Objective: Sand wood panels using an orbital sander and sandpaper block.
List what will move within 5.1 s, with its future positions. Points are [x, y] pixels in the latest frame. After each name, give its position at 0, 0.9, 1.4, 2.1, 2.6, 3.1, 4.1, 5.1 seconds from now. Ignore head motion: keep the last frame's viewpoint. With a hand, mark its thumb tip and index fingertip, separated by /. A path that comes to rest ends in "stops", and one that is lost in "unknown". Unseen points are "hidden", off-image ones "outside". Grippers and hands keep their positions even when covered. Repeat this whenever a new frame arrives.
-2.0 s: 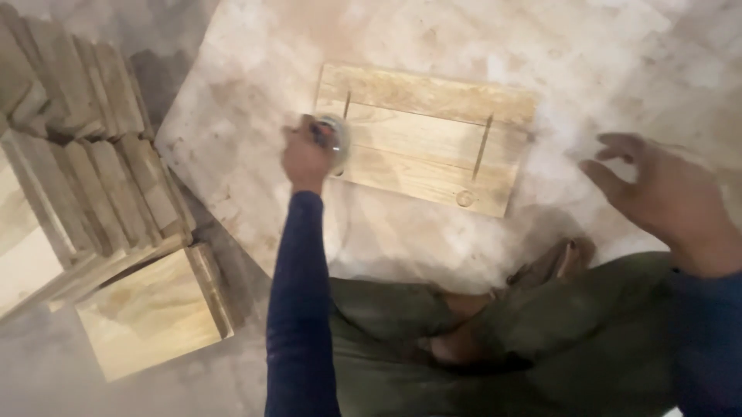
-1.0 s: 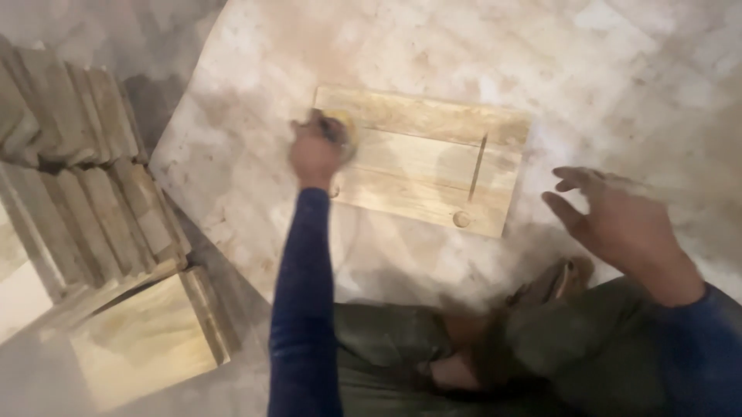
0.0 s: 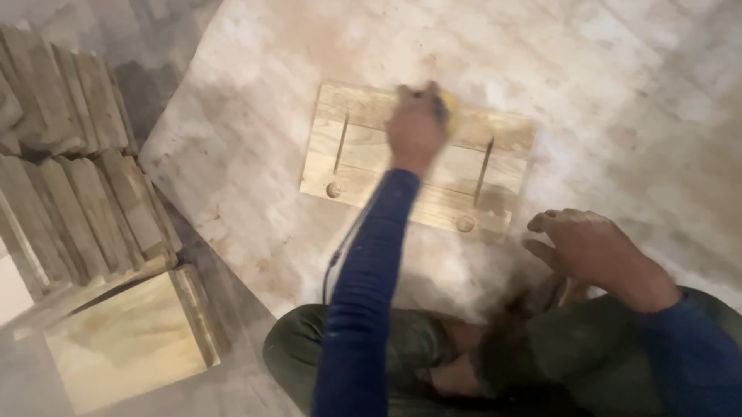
orbital sander with yellow pad: [432, 111] [449, 96] [523, 152] [466, 218] [333, 191] [313, 116] [426, 97] [479, 120]
left hand: [444, 108]/[435, 84] [458, 88]/[449, 68] [535, 159]/[534, 130] [478, 231]/[478, 205] [345, 192]/[327, 178] [322, 110]/[300, 96] [436, 95]/[428, 67] [491, 119]/[486, 96]
right hand: [530, 246]/[532, 227] [515, 245]/[532, 237] [526, 237]/[546, 235] [527, 236]/[549, 234] [524, 238]/[543, 235] [517, 241]/[532, 237] [518, 243]/[536, 240] [511, 238]/[531, 235]

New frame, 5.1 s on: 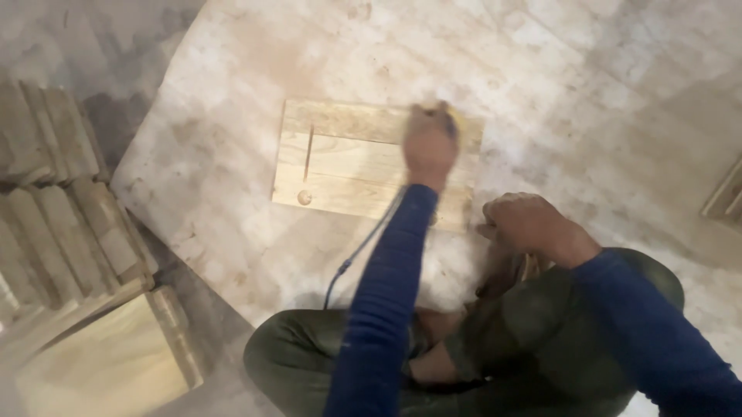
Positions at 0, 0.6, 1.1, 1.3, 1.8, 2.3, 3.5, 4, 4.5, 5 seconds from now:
orbital sander with yellow pad: [439, 126] [336, 149] [337, 154] [407, 159] [400, 180] [279, 171] [337, 202] [271, 168] [366, 101] [462, 163]
left hand: [450, 124]/[443, 103] [345, 140]/[330, 125] [346, 145]/[332, 132] [419, 161]/[408, 135] [413, 187]/[408, 162] [289, 167]/[268, 156] [346, 203]/[338, 189] [277, 163]/[259, 154] [375, 95]/[360, 73] [472, 169]/[481, 151]

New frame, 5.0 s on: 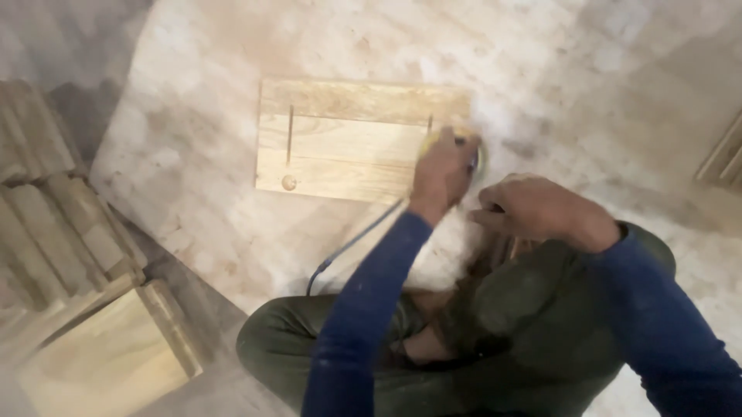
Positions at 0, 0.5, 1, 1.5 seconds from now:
orbital sander with yellow pad: [460, 153] [363, 200] [231, 213] [235, 237]
left hand: [470, 159]/[480, 140] [377, 197]/[372, 187] [233, 201]/[210, 195] [345, 220]/[329, 207]
right hand: [476, 220]/[497, 220] [481, 215]/[498, 210] [479, 204]/[484, 193] [466, 146]/[490, 169]

